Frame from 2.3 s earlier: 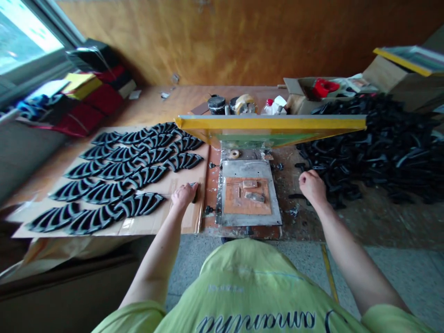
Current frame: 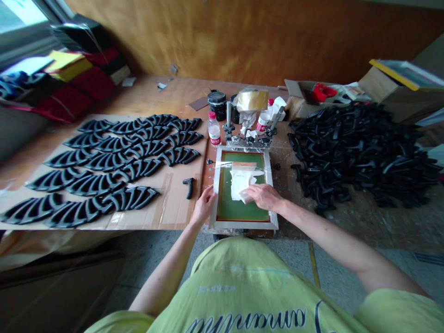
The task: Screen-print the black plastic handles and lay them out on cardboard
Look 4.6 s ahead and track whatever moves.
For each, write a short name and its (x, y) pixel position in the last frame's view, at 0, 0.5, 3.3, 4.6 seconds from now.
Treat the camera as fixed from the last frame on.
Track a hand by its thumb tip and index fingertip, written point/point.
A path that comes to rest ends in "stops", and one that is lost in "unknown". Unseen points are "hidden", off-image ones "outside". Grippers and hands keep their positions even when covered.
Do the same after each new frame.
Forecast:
yellow-edged printing screen frame: (243, 188) (244, 187) (251, 182) (246, 188)
ink-covered squeegee: (247, 194) (246, 193) (248, 148) (246, 164)
left hand: (216, 194)/(214, 187) (216, 194)/(214, 188) (202, 168)/(214, 172) (216, 192)/(213, 184)
right hand: (253, 192)/(248, 195) (247, 195)/(242, 194) (274, 177)/(268, 176) (247, 165)/(246, 151)

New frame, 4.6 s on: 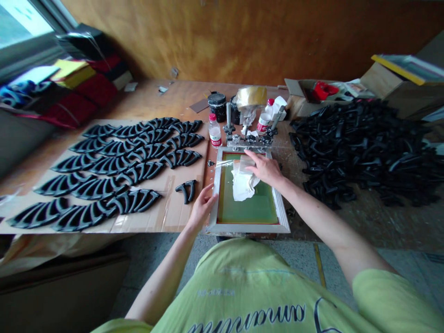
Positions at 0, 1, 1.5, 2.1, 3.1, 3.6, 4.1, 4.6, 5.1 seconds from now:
yellow-edged printing screen frame: (248, 190) (264, 131) stops
ink-covered squeegee: (247, 165) hidden hidden (253, 125) (253, 125) (253, 125) (253, 125) hidden hidden
black plastic handle: hidden (229, 192) (232, 189) (230, 193) hidden hidden (234, 193) (240, 194) (240, 194)
white paper tissue: hidden hidden hidden hidden (258, 135) (275, 139) (303, 165) (287, 197) (267, 194)
left hand: (217, 194)/(214, 186) (238, 193)/(241, 199) (243, 196)/(242, 203) (237, 199)/(237, 207) unknown
right hand: (249, 166)/(247, 152) (238, 201)/(239, 203) (283, 187)/(281, 188) (286, 169)/(283, 171) (257, 136)/(257, 136) (278, 138)/(278, 138) (310, 164)/(308, 163) (298, 187)/(294, 185) (277, 212)/(269, 197)

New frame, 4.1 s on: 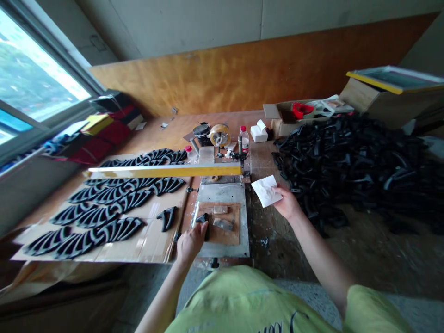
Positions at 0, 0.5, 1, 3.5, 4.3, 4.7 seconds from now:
white paper tissue: (266, 191) (236, 229) (225, 224) (250, 246) stops
clear bottle with red cap: (191, 154) hidden hidden (208, 239) (229, 241) (225, 238)
left hand: (204, 226)/(204, 228) (233, 227)/(231, 229) (227, 218)/(231, 219) (195, 257)/(204, 238) (217, 247)/(225, 232) (213, 243)/(219, 229)
right hand: (272, 189)/(272, 188) (244, 217)/(243, 215) (234, 244)/(223, 228) (250, 240)/(250, 237) (256, 243)/(250, 243) (257, 242)/(252, 240)

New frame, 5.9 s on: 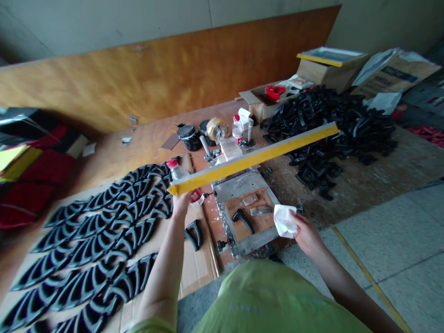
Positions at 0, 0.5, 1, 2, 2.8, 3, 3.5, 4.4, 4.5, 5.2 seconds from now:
black plastic handle: (242, 218) (242, 218) (242, 218) (240, 216) (260, 220) (261, 222) (260, 218) (297, 208) (299, 205) (277, 202)
white paper tissue: (285, 220) (292, 232) (284, 220) (277, 202) (264, 216) (256, 213) (274, 210) (276, 193) (280, 188) (252, 147)
right hand: (288, 213)/(285, 212) (294, 223)/(290, 226) (284, 212)/(279, 215) (280, 201)/(274, 198) (273, 214)/(259, 216) (267, 213)/(254, 213) (277, 205)/(267, 208) (280, 193)/(278, 195) (279, 182)/(277, 183) (257, 143)/(253, 144)

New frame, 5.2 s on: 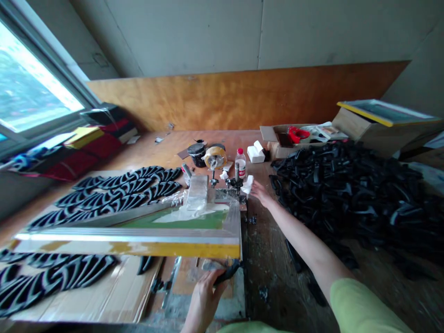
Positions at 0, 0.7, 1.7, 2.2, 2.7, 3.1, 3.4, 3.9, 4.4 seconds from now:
yellow-edged printing screen frame: (166, 225) (166, 225) (166, 225) (166, 225) (194, 266) (196, 261) (199, 258) (198, 259) (200, 223)
ink-covered squeegee: (198, 192) (198, 192) (198, 192) (198, 192) (198, 192) (188, 242) (184, 287) (183, 269) (174, 205)
black plastic handle: (230, 271) (258, 226) (244, 237) stops
black plastic handle: hidden (284, 201) (234, 232) (201, 257) hidden hidden hidden hidden (204, 259)
left hand: (224, 279)/(227, 273) (264, 246)/(266, 236) (176, 280)/(182, 274) (127, 236)/(141, 224) (134, 266)/(156, 256) (168, 271)/(173, 256) (169, 271)/(173, 257) (164, 272)/(172, 257) (117, 225)/(143, 218)
right hand: (250, 184)/(249, 182) (287, 202)/(281, 200) (243, 239)/(236, 230) (203, 265)/(198, 250) (237, 234)/(236, 227) (203, 245)/(203, 241) (206, 272)/(202, 275) (197, 262)/(195, 255) (226, 233)/(233, 233)

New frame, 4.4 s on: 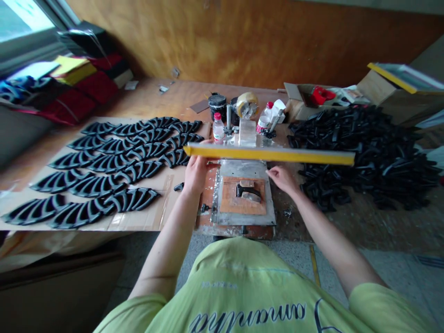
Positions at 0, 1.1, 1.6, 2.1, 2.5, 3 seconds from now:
yellow-edged printing screen frame: (260, 154) (270, 132) (270, 132) (250, 188) (244, 189) (244, 189)
ink-covered squeegee: (248, 133) (248, 133) (248, 133) (248, 133) (240, 176) (245, 191)
black plastic handle: (246, 191) hidden hidden (176, 193) stops
black plastic handle: hidden (302, 186) (243, 190) hidden hidden hidden
right hand: (267, 171)/(270, 173) (302, 189)/(300, 179) (250, 191)/(244, 189) (275, 173)/(272, 169) (246, 181)/(244, 179) (250, 193)/(244, 194)

